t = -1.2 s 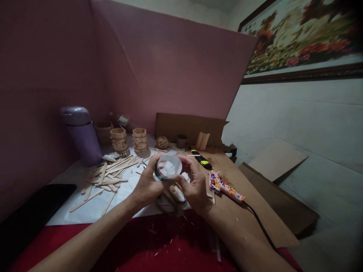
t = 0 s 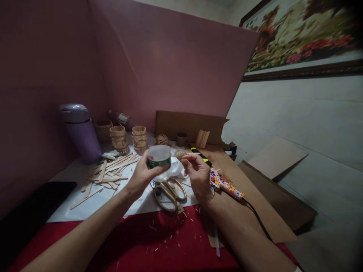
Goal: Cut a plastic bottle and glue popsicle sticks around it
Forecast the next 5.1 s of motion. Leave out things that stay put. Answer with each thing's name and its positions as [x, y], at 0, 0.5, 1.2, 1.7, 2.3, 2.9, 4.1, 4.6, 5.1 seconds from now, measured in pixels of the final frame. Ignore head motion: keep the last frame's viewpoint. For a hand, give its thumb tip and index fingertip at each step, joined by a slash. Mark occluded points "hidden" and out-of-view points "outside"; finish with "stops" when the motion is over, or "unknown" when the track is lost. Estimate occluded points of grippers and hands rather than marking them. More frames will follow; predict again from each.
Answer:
cut plastic bottle base with green label: [159, 161] [126, 141] [153, 155] [167, 166] [166, 169] [162, 167] [139, 151] [127, 145] [124, 145]
gold-handled scissors: [165, 190] [165, 190] [165, 190] [165, 190] [165, 190] [165, 190] [165, 190] [165, 190] [151, 185]
left hand: [168, 165]/[162, 153] [125, 130]/[125, 131] [151, 156]/[157, 150] [162, 167]/[173, 158] [163, 164]/[173, 160] [167, 165]/[169, 159] [138, 142]/[142, 143] [124, 138]/[127, 138] [123, 138]/[125, 139]
right hand: [182, 159]/[183, 161] [175, 167]/[173, 172] [173, 171]/[173, 176] [159, 182]/[175, 152] [158, 186]/[175, 150] [181, 166]/[182, 152] [223, 187]/[217, 181] [182, 188]/[181, 190] [165, 192]/[166, 192]

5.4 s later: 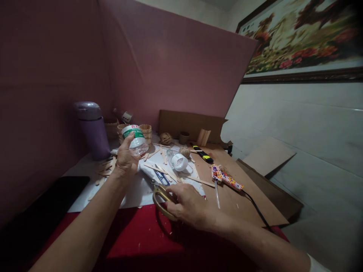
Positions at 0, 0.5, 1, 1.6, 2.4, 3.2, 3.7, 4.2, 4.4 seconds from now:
cut plastic bottle base with green label: [135, 141] [136, 141] [149, 145] [155, 149] [155, 149] [155, 149] [162, 152] [166, 153] [167, 155]
gold-handled scissors: [163, 197] [158, 177] [164, 183] stops
clear cut-off bottle top: [177, 160] [177, 160] [177, 160] [177, 160] [178, 159] [252, 155] hidden hidden hidden
wooden popsicle stick: [201, 182] [201, 182] [197, 184] [193, 186] [195, 188] stops
left hand: [135, 132]/[136, 135] [136, 135]/[138, 135] [152, 140]/[152, 141] [157, 143]/[158, 146] [158, 144]/[158, 146] [158, 144]/[158, 146] [163, 148]/[165, 149] [163, 151]/[170, 153] [165, 152]/[171, 152]
right hand: [167, 201]/[170, 206] [158, 188]/[159, 185] [199, 180]/[196, 181] [188, 179]/[187, 180] [183, 166]/[185, 157] [251, 155]/[260, 146] [231, 179]/[224, 169] [226, 181]/[220, 176] [231, 187]/[221, 178]

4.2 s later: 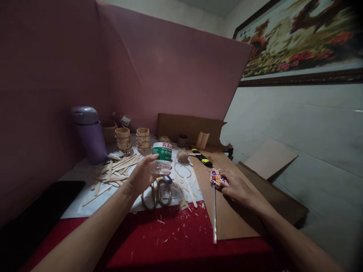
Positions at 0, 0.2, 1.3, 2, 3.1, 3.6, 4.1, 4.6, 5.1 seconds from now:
cut plastic bottle base with green label: [162, 157] [163, 159] [165, 160] [169, 164] [171, 166] [168, 161] stops
floral hot glue gun: [219, 180] [222, 183] hidden [224, 165] [197, 165] [186, 177] stops
left hand: [159, 155]/[166, 157] [160, 156]/[167, 156] [164, 158]/[168, 157] [169, 162]/[173, 161] [171, 163]/[175, 162] [167, 156]/[174, 159] [167, 156]/[174, 157] [167, 156]/[173, 158] [168, 157]/[175, 160]
right hand: [225, 185]/[218, 180] [229, 192]/[220, 183] unknown

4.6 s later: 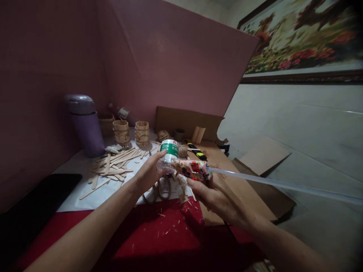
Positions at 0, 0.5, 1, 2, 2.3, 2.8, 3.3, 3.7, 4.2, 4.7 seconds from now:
cut plastic bottle base with green label: [168, 156] [169, 156] [170, 156] [172, 158] [172, 158] [172, 158] [173, 159] stops
floral hot glue gun: [192, 169] [193, 167] [194, 166] [198, 162] [198, 160] [200, 160] [201, 158] [202, 156] [205, 155] [205, 155]
left hand: [168, 150]/[174, 152] [170, 151]/[176, 154] [171, 152]/[175, 155] [173, 154]/[176, 156] [174, 154]/[177, 156] [174, 155]/[177, 156] [175, 156]/[178, 159] stops

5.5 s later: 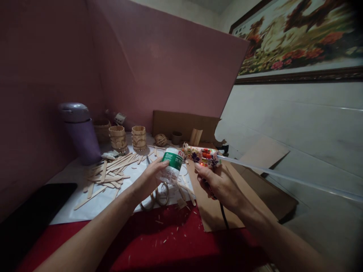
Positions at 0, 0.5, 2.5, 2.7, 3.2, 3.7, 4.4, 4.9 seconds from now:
cut plastic bottle base with green label: [172, 164] [170, 165] [159, 156] [156, 154] [157, 155] [161, 157] [168, 163] [169, 164]
floral hot glue gun: [202, 157] [202, 161] hidden [210, 177] [214, 182] stops
wooden popsicle stick: [190, 193] [190, 193] [190, 193] [190, 193] [190, 196] [189, 191] [194, 178] [185, 176]
left hand: [171, 161]/[176, 161] [170, 159]/[174, 161] [156, 148]/[160, 149] [153, 146]/[157, 146] [153, 148]/[158, 148] [158, 150]/[163, 151] [167, 156]/[172, 158] [168, 158]/[174, 158]

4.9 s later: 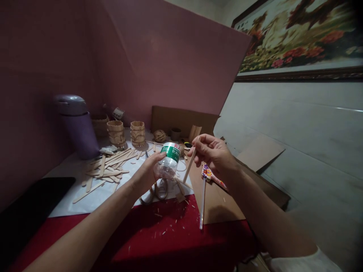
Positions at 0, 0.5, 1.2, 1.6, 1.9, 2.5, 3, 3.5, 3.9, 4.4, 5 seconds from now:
cut plastic bottle base with green label: [168, 159] [170, 163] [171, 166] [171, 167] [171, 168] [172, 166] [171, 166] [170, 167] [169, 164] [174, 167] [168, 165]
wooden popsicle stick: [189, 165] [177, 161] [175, 166] [175, 165] [176, 165] [175, 163] [175, 161] [175, 161] [174, 158] [175, 158] [165, 153]
left hand: [167, 153]/[173, 153] [172, 157]/[175, 156] [172, 160]/[176, 155] [172, 161]/[177, 156] [172, 161]/[176, 157] [176, 161]/[176, 156] [178, 164]/[175, 156] [177, 164]/[173, 152] [176, 164]/[173, 152] [177, 164]/[179, 155] [170, 160]/[172, 155]
right hand: [194, 141]/[194, 144] [180, 138]/[184, 141] [174, 144]/[179, 146] [175, 142]/[179, 145] [175, 142]/[179, 146] [174, 142]/[179, 146] [174, 143]/[178, 146] [177, 138]/[179, 145] [176, 144]/[176, 153] [173, 148]/[178, 156] [175, 161]/[171, 154]

